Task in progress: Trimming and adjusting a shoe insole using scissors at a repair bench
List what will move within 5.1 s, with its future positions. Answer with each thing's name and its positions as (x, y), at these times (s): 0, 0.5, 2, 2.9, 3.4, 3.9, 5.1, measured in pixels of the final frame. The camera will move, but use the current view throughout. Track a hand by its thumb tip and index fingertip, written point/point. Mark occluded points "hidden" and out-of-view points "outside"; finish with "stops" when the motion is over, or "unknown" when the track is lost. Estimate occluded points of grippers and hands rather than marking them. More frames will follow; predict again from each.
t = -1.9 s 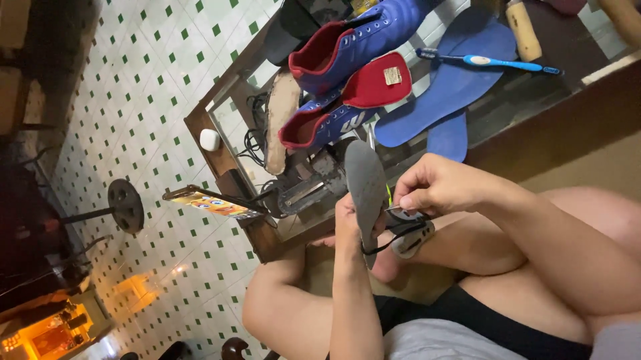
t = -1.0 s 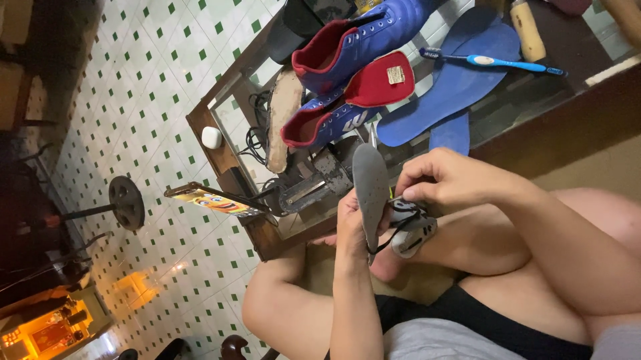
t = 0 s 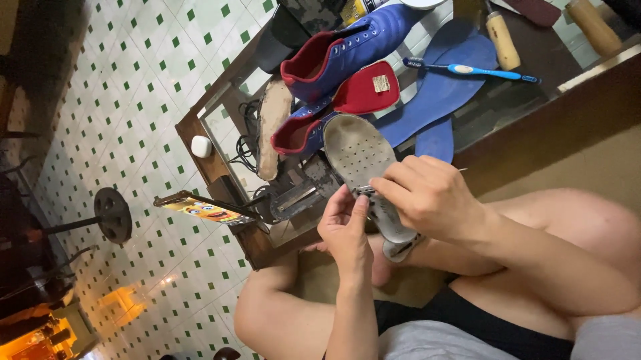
grey perforated insole: (369, 178) (377, 178) (360, 189) (367, 169) (368, 168) (366, 167) (373, 176)
long thin metal needle: (416, 180) (416, 177) hidden hidden hidden hidden (402, 176)
left hand: (365, 198)/(349, 184) (370, 195)/(366, 186) (347, 205)/(349, 201) (278, 211)/(233, 223) (299, 213)/(255, 230) (354, 195)/(346, 176) (357, 194)/(362, 183)
right hand: (390, 178)/(380, 189) (394, 175)/(386, 190) (374, 197)/(371, 199) (385, 182)/(381, 185) (387, 181)/(383, 184) (383, 182)/(378, 183) (394, 172)/(390, 176)

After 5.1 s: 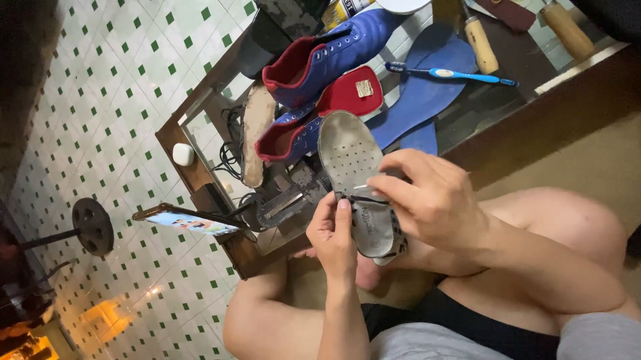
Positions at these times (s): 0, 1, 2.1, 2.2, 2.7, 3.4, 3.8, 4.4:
grey perforated insole: (358, 182) (373, 191) (373, 190) (372, 190) (373, 191) (372, 190) (371, 188) (370, 194)
long thin metal needle: (386, 183) (407, 185) (401, 189) stops
black lace: (367, 200) (376, 212) (376, 212) (376, 212) (377, 212) (378, 211) (376, 209) (364, 208)
left hand: (342, 201)/(347, 190) (349, 206)/(361, 209) (350, 208)/(364, 207) (351, 208)/(366, 206) (350, 206)/(364, 206) (350, 206)/(365, 207) (350, 205)/(365, 204) (355, 210)/(347, 202)
right hand: (377, 179)/(374, 184) (369, 188)/(377, 195) (362, 193)/(373, 203) (363, 195)/(374, 203) (366, 194)/(373, 198) (366, 192)/(380, 202) (364, 193)/(375, 202) (363, 195)/(370, 202)

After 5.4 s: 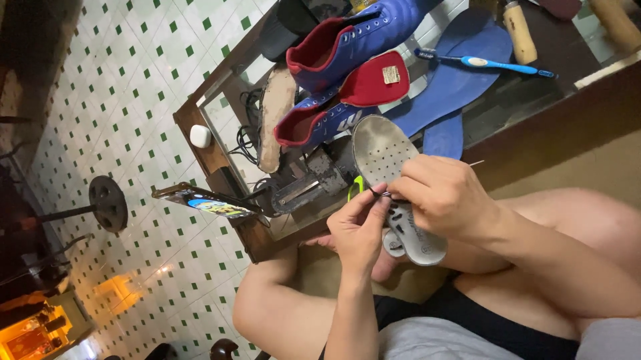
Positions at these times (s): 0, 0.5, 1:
left hand: (389, 199)/(383, 184) (392, 197)/(383, 182) (377, 198)/(364, 180)

